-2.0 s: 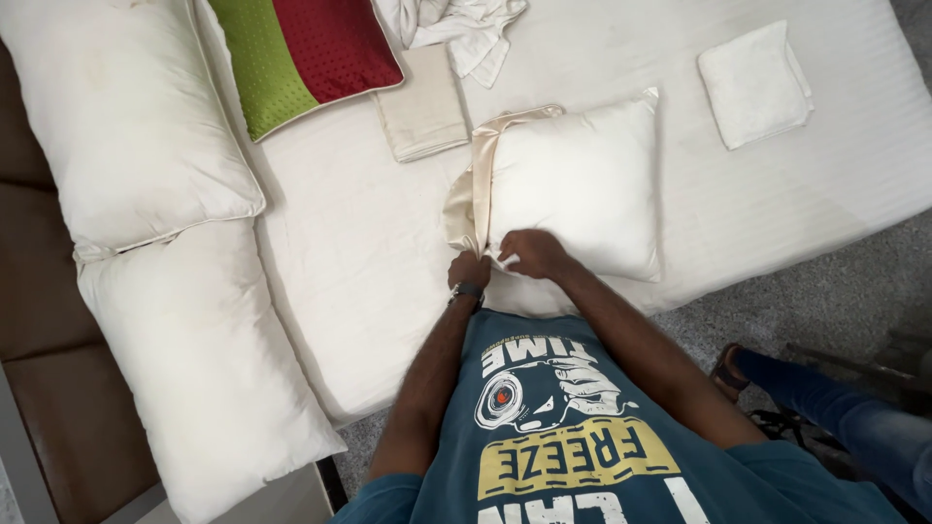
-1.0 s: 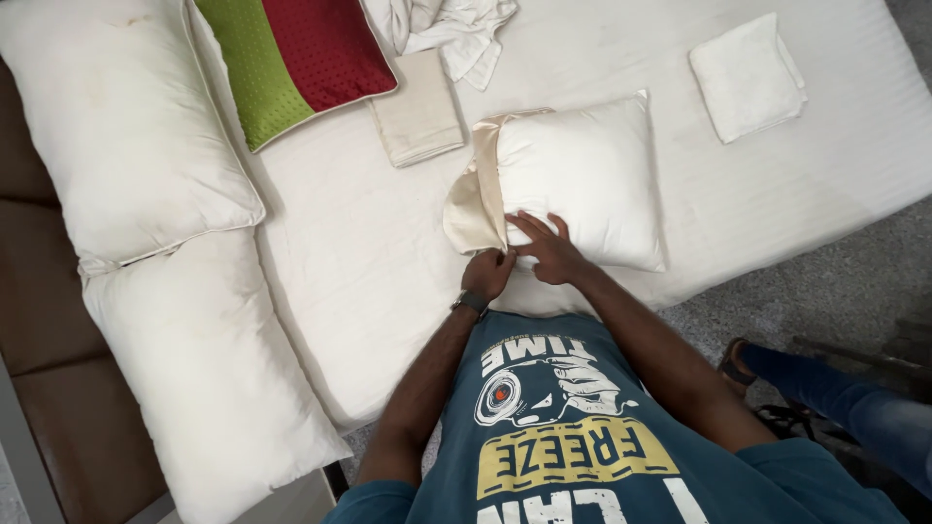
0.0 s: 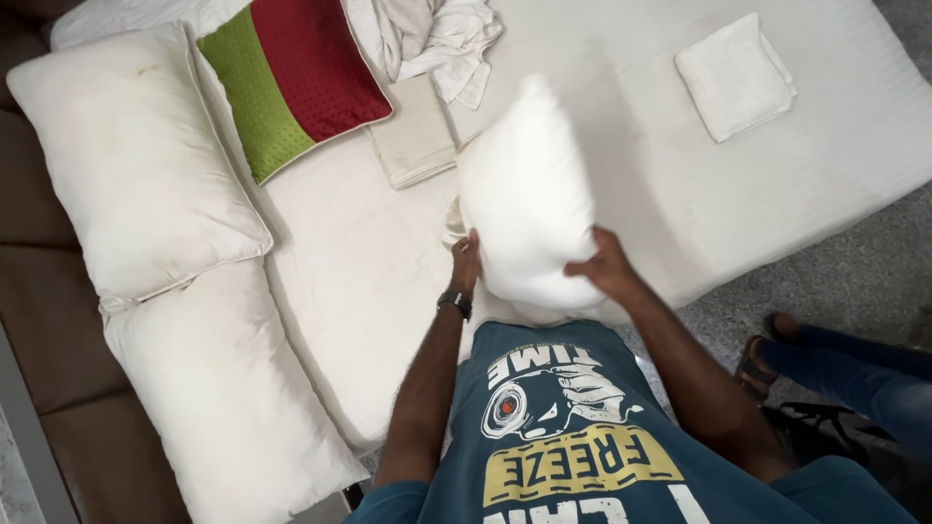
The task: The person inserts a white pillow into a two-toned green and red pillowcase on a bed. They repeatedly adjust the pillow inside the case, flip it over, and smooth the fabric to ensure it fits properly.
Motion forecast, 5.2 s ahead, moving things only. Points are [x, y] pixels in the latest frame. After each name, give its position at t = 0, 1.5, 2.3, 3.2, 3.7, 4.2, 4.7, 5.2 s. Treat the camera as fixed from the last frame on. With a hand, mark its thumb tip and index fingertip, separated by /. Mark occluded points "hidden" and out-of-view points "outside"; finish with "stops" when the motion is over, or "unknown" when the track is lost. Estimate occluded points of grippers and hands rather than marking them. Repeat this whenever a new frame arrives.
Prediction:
small white pillow insert: [530, 196] [465, 264] [485, 270] [470, 284] [475, 290] [480, 281] [459, 280] [492, 231]
green and red pillowcase with cream back: [456, 221] [413, 171] [456, 202] [437, 226] [452, 240] [445, 247] [415, 239] [438, 80]
left hand: [473, 229]/[467, 239] [417, 193]/[400, 177] [508, 272]/[503, 276] [370, 240]/[334, 258] [400, 317]/[391, 297] [412, 325]/[413, 319] [398, 318]/[359, 295] [424, 243]/[421, 222]
right hand: [561, 278]/[567, 246] [524, 299]/[511, 257] [538, 189]/[540, 177] [518, 211]/[516, 185] [540, 212]/[548, 194] [519, 207]/[535, 194] [500, 243]/[515, 252] [445, 304]/[476, 309]

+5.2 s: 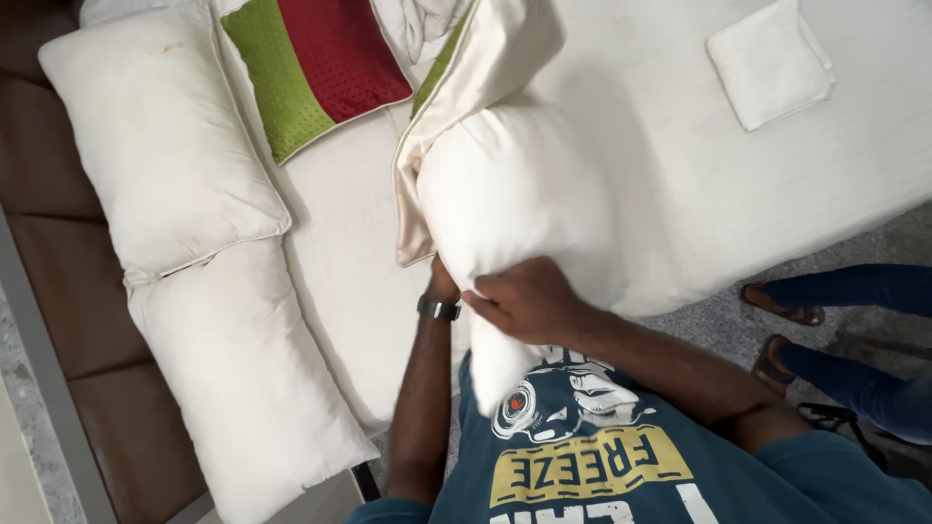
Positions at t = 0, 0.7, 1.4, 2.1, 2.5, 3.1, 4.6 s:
small white pillow insert: [517, 226] [539, 244] [537, 261] [533, 268] [507, 260] [480, 277] [445, 276]
green and red pillowcase with cream back: [466, 73] [520, 139] [507, 168] [502, 186] [454, 183] [466, 180] [444, 181]
left hand: [448, 237]/[446, 215] [461, 225]/[462, 232] [494, 245]/[483, 260] [487, 285]/[476, 299] [445, 299]/[431, 288] [491, 212]/[464, 195] [466, 209]/[456, 193]
right hand: [468, 299]/[500, 305] [498, 230]/[515, 237] [503, 213]/[513, 188] [580, 180]/[583, 163] [582, 224]/[584, 236] [493, 278]/[500, 266] [499, 232]/[503, 232]

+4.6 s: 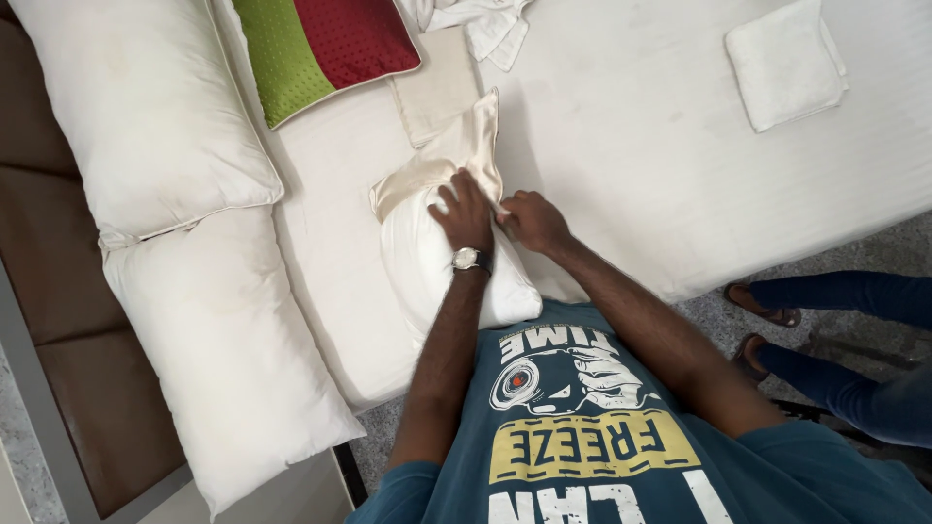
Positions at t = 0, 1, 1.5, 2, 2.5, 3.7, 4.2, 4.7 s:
small white pillow insert: [444, 259] [459, 259] [480, 255] stops
green and red pillowcase with cream back: [451, 160] [452, 159] [466, 163] [461, 178] [469, 183] [470, 184] [488, 191] [486, 176]
left hand: [471, 192]/[463, 174] [520, 236]/[493, 202] [479, 226]/[444, 199] [484, 234]/[449, 201] [485, 237]/[454, 224] [517, 295]/[480, 230] [510, 278]/[486, 232] [519, 263]/[518, 235]
right hand: [503, 217]/[507, 218] [508, 202]/[506, 196] [492, 204]/[480, 179] [497, 224]/[486, 208] [518, 218]/[512, 210] [514, 218]/[527, 221] [527, 238]/[526, 223] [540, 236]/[550, 219]

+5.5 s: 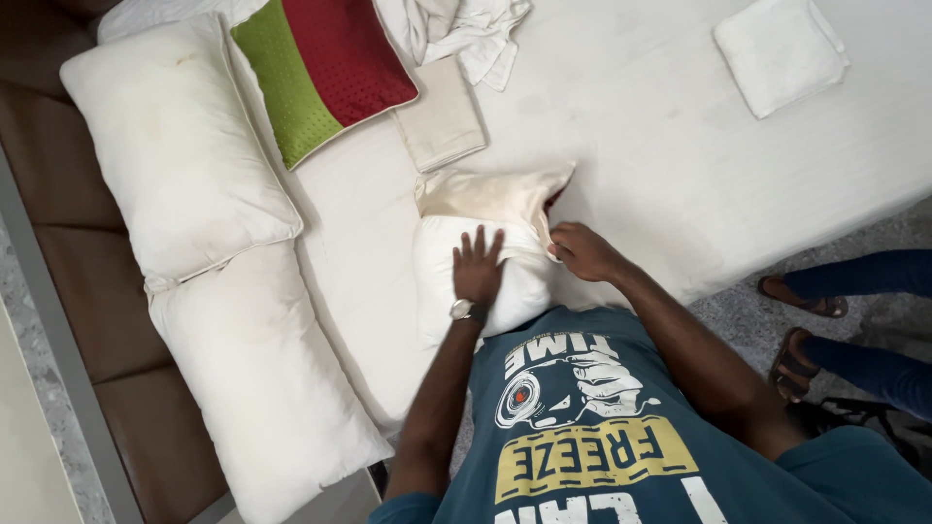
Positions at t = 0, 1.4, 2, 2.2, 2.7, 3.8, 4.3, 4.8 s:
small white pillow insert: [481, 269] [537, 244] [478, 232] [470, 234] [473, 233] [551, 178] [539, 183] [540, 190]
green and red pillowcase with cream back: [495, 194] [540, 172] [477, 172] [470, 168] [480, 171] [544, 74] [533, 85] [524, 100]
left hand: [509, 259]/[503, 230] [512, 197]/[500, 196] [425, 249]/[425, 251] [496, 307]/[498, 249] [498, 236]/[504, 223] [518, 246]/[507, 213] [510, 167]/[500, 149] [513, 147]/[505, 152]
right hand: [549, 245]/[563, 255] [549, 267]/[533, 251] [542, 227]/[534, 205] [529, 219]/[522, 202] [547, 237]/[541, 236] [606, 134]/[606, 111] [533, 202]/[532, 135] [524, 202]/[517, 159]

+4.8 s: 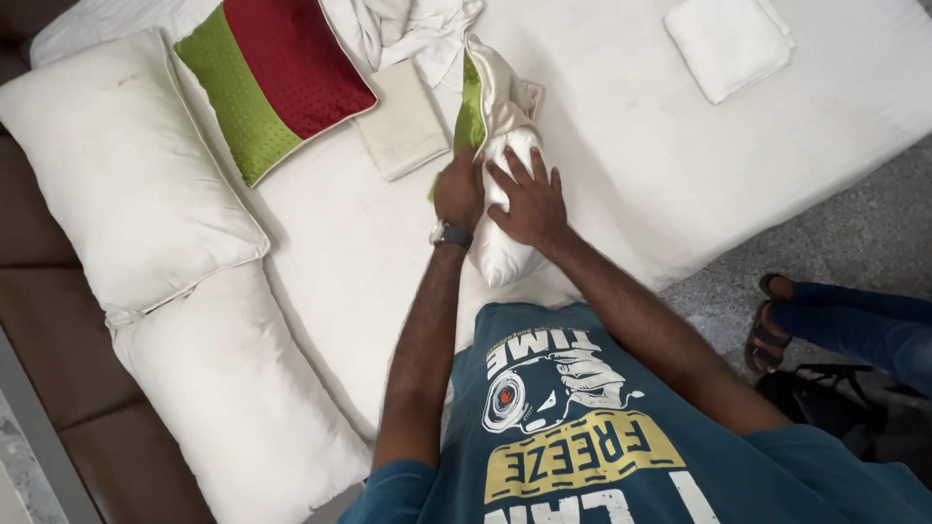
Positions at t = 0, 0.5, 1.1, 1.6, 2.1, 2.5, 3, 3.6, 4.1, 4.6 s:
small white pillow insert: [513, 196] [517, 212] [527, 195] [523, 197] [522, 194] [504, 188] [501, 244] [504, 254] [512, 257] [514, 264]
green and red pillowcase with cream back: [492, 105] [490, 129] [492, 117] [478, 128] [480, 124] [468, 118] [468, 167] [483, 184] [488, 190] [490, 200]
left hand: [483, 155]/[476, 159] [499, 204]/[497, 205] [546, 234]/[526, 171] [530, 235]/[509, 182] [534, 233]/[513, 184] [521, 208]/[487, 173] [439, 292]/[431, 266] [526, 273]/[498, 232] [534, 269]/[504, 237] [539, 267]/[508, 245]
right hand: [497, 210]/[488, 166] [502, 187]/[509, 161] [556, 168]/[555, 157] [529, 156]/[523, 154] [535, 156]/[526, 151] [519, 217]/[512, 215] [516, 210]/[513, 199] [527, 208]/[522, 201] [533, 219]/[535, 221] [545, 217]/[544, 219]

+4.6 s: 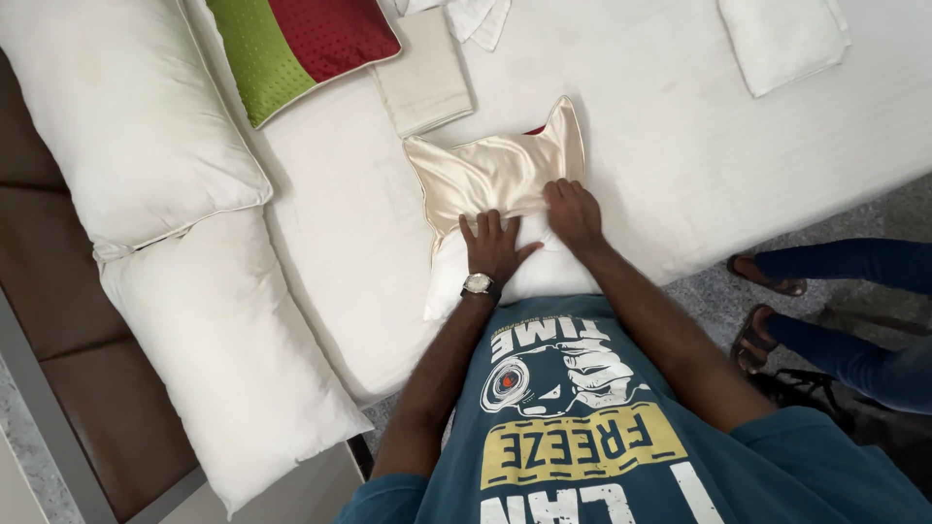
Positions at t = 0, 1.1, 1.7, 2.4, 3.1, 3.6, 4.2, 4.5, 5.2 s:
small white pillow insert: [517, 240] [520, 237] [515, 207] [506, 174] [488, 187] [508, 184] [516, 186] [502, 182] [515, 154]
green and red pillowcase with cream back: [498, 172] [502, 164] [504, 120] [500, 115] [470, 132] [489, 151] [502, 160] [488, 160] [507, 116]
left hand: [543, 245]/[513, 220] [500, 237]/[495, 230] [562, 235]/[497, 185] [508, 192]/[500, 178] [435, 204]/[437, 195] [503, 276]/[479, 214] [481, 254]/[475, 237] [477, 258]/[473, 255] [538, 270]/[484, 189]
right hand: [553, 194]/[552, 196] [566, 214]/[577, 203] [542, 197]/[538, 168] [542, 187]/[543, 182] [546, 178]/[532, 154] [514, 191]/[501, 174] [547, 244]/[529, 210] [567, 227]/[574, 174] [523, 245]/[540, 242]

